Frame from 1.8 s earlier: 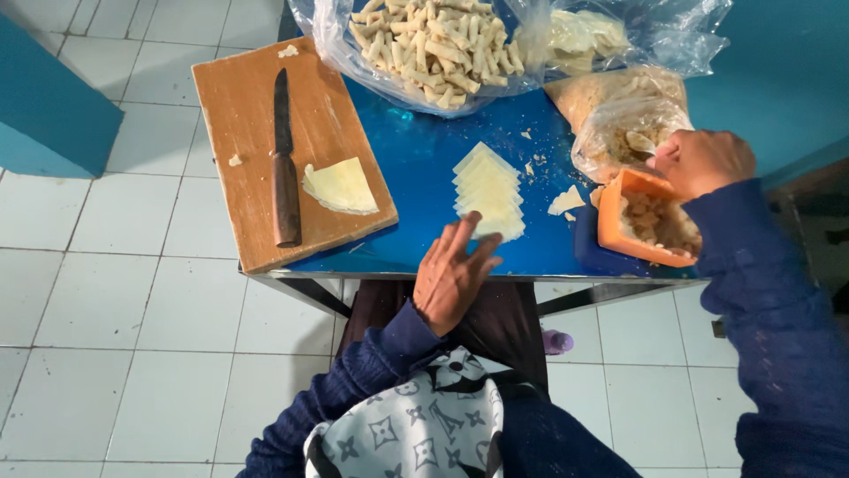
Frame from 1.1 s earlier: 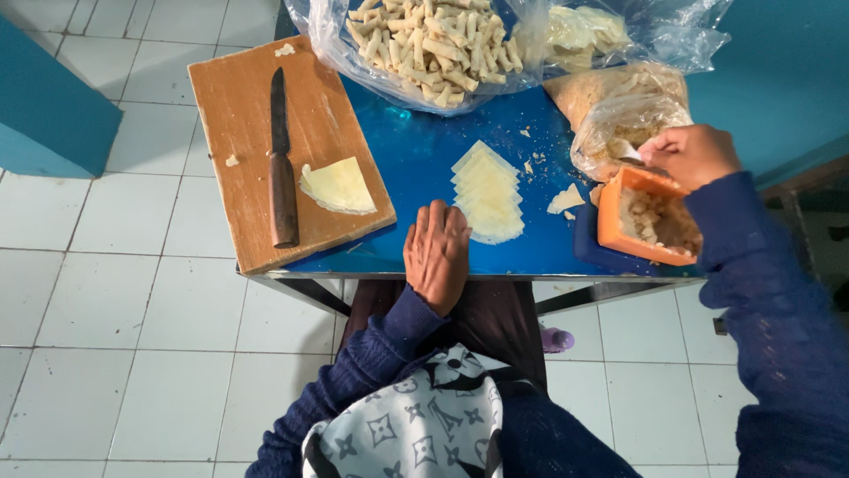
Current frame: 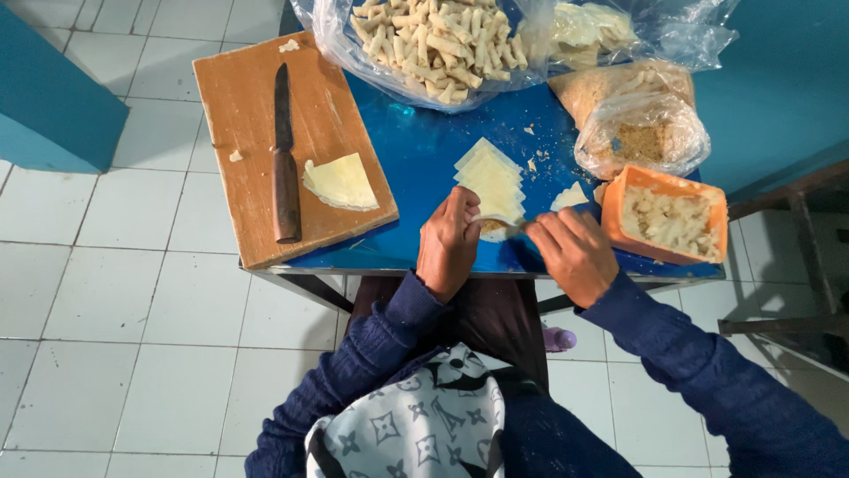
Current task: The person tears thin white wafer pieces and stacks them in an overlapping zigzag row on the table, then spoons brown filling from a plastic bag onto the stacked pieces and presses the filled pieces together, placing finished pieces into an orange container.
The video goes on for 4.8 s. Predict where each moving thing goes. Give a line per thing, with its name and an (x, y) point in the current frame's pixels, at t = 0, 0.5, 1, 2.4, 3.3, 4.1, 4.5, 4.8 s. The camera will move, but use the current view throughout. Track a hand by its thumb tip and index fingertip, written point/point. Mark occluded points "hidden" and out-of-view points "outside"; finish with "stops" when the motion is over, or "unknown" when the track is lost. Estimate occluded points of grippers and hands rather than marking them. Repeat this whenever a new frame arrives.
white plastic spoon: (512, 226) (580, 190) (652, 152) (652, 152) (652, 152) (652, 152) (650, 146) (648, 143)
thin pale wafer piece: (494, 226) (497, 222) (496, 218) (493, 213) (490, 211) (493, 179) hidden hidden
left hand: (479, 222)/(474, 205) (482, 238)/(484, 209) (479, 225)/(483, 206) (480, 213)/(486, 203) (481, 204)/(479, 204) (494, 249)/(493, 213) (497, 251)/(500, 215) (496, 248)/(499, 218)
right hand: (540, 236)/(533, 226) (626, 160)/(622, 157) (549, 256)/(529, 228) (501, 213)/(502, 204) (497, 217)/(498, 209) (500, 193)/(481, 151) (538, 16)/(530, 3) (651, 113)/(652, 115)

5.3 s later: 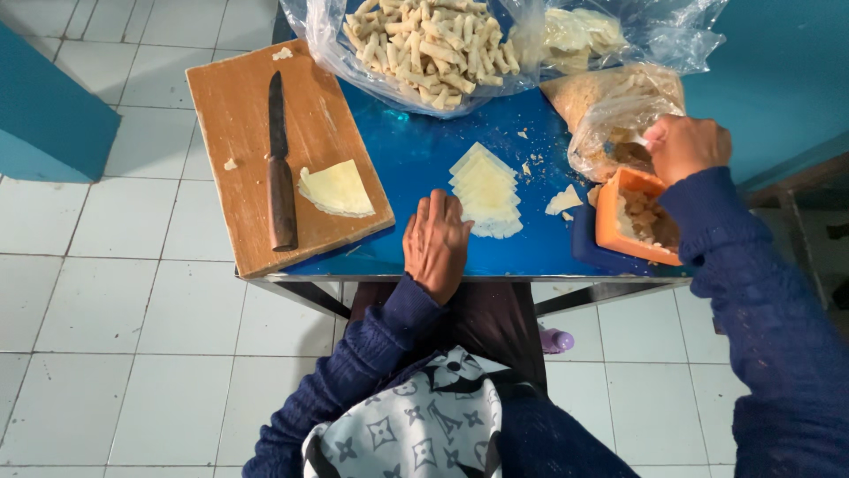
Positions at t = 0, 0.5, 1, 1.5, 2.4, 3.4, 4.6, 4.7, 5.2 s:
white plastic spoon: (638, 139) (649, 151) (514, 211) (514, 221) (648, 158) stops
left hand: (469, 226)/(457, 211) (471, 219)/(466, 215) (469, 223)/(465, 191) (469, 221)/(467, 191) (489, 237)/(487, 201) (490, 240)/(488, 202) (484, 211)/(490, 205) (483, 205)/(495, 198) (480, 213)/(483, 204)
right hand: (649, 139)/(644, 138) (671, 164)/(666, 155) (534, 216)/(534, 209) (537, 231)/(531, 224) (524, 228)/(530, 221) (525, 225)/(529, 214) (503, 204)/(511, 198) (502, 207)/(503, 199) (495, 218)/(501, 210)

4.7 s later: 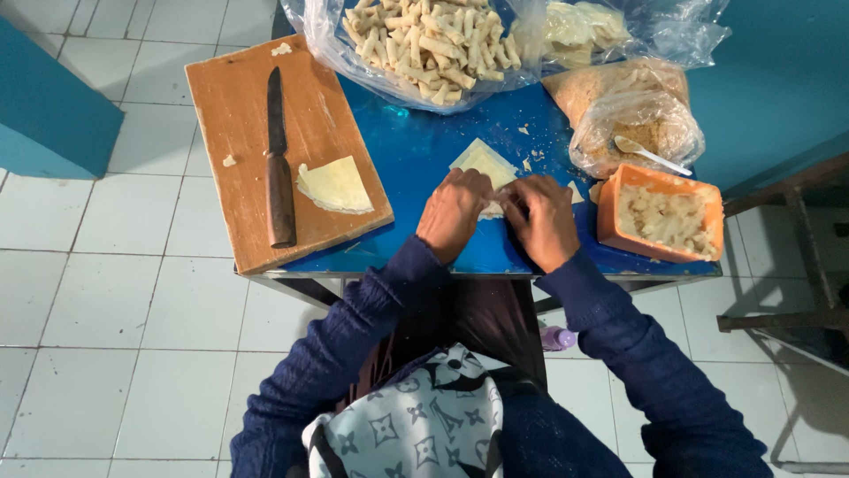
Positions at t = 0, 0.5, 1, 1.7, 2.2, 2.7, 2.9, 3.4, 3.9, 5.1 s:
white plastic spoon: (647, 154) (647, 154) (647, 154) (647, 154) (647, 154) (647, 154) (647, 154) (647, 154) hidden (632, 139)
thin pale wafer piece: (494, 202) (494, 206) (493, 198) (494, 196) (493, 192) (488, 179) (490, 178) (508, 167) hidden hidden
left hand: (484, 202)/(496, 195) (481, 210)/(485, 200) (484, 195)/(480, 195) (486, 203)/(483, 191) (487, 197)/(485, 187) (482, 226)/(488, 205) (481, 228)/(487, 205) (482, 229)/(489, 204) (490, 233)/(495, 212) (461, 205)/(446, 187)
right hand: (504, 204)/(505, 196) (497, 214)/(502, 207) (498, 206)/(506, 199) (495, 205)/(502, 190) (505, 197)/(504, 189) (521, 192)/(491, 171) (506, 187)/(486, 154) (516, 174)/(517, 139) (589, 68)/(582, 33) (637, 144)/(631, 140)

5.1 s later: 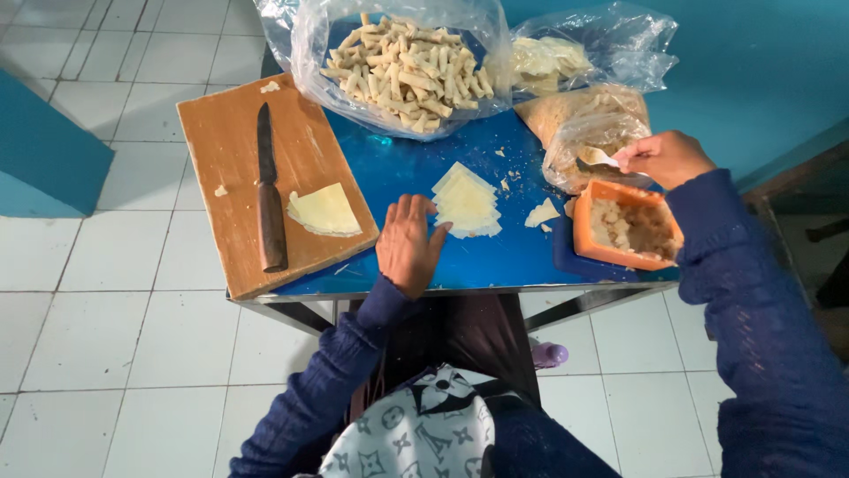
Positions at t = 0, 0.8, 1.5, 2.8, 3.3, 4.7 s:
white plastic spoon: (605, 158) (556, 178) (496, 223) (621, 171) stops
left hand: (447, 226)/(432, 210) (454, 230)/(444, 217) (454, 222)/(449, 204) (473, 242)/(471, 215) (474, 242)/(473, 219) (470, 207)/(467, 207)
right hand: (611, 163)/(605, 159) (580, 185)/(570, 178) (517, 234)/(510, 225) (497, 228)/(499, 215) (490, 220)/(494, 214) (478, 218)/(485, 210)

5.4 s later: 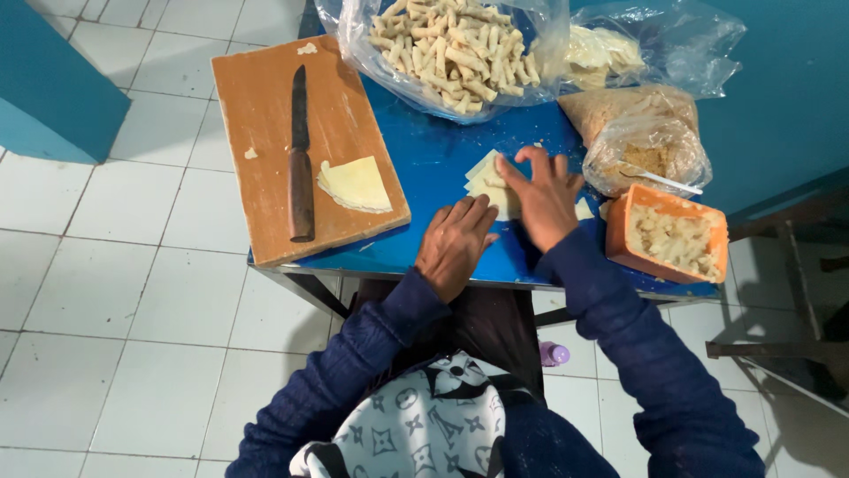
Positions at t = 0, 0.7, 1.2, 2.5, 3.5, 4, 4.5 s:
white plastic spoon: (657, 178) (645, 176) (638, 174) (635, 177) (521, 201) (607, 178) (655, 178)
left hand: (494, 242)/(496, 208) (516, 263)/(503, 208) (539, 288)/(544, 237) (474, 207)/(469, 198) (481, 204)/(478, 188) (486, 217)/(484, 192) (482, 210)/(488, 189)
right hand: (530, 195)/(498, 160) (585, 49)/(584, 12) (658, 176)/(655, 179) (641, 176)/(643, 174) (540, 207)/(537, 203) (631, 207)/(625, 194) (544, 244)/(529, 235)

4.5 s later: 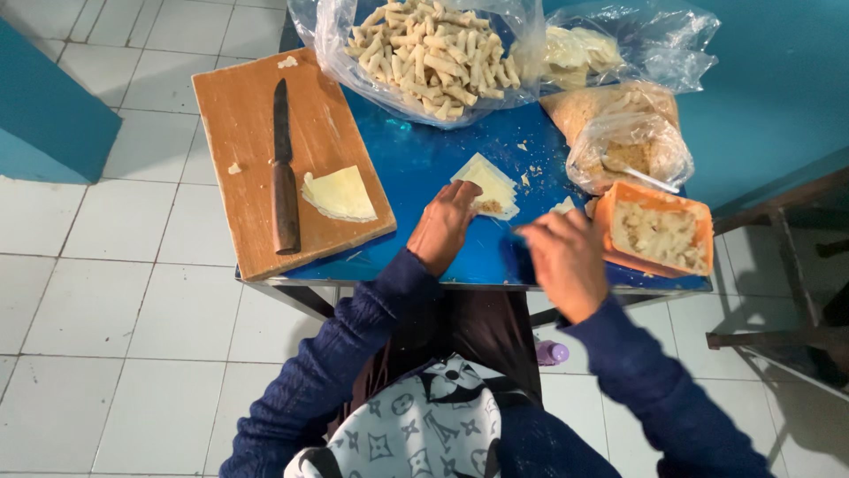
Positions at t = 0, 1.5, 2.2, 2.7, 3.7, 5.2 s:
thin pale wafer piece: (492, 200) (485, 199) (485, 194) (489, 183) hidden hidden
left hand: (473, 213)/(478, 191) (473, 200)/(475, 197) (476, 191)/(473, 190) (471, 217)/(477, 201) (491, 234)/(488, 203) (457, 194)/(456, 189)
right hand: (536, 244)/(521, 235) (491, 208)/(494, 201) (488, 200)/(494, 191) (503, 199)/(486, 181) (498, 52)/(501, 8) (654, 166)/(649, 163)

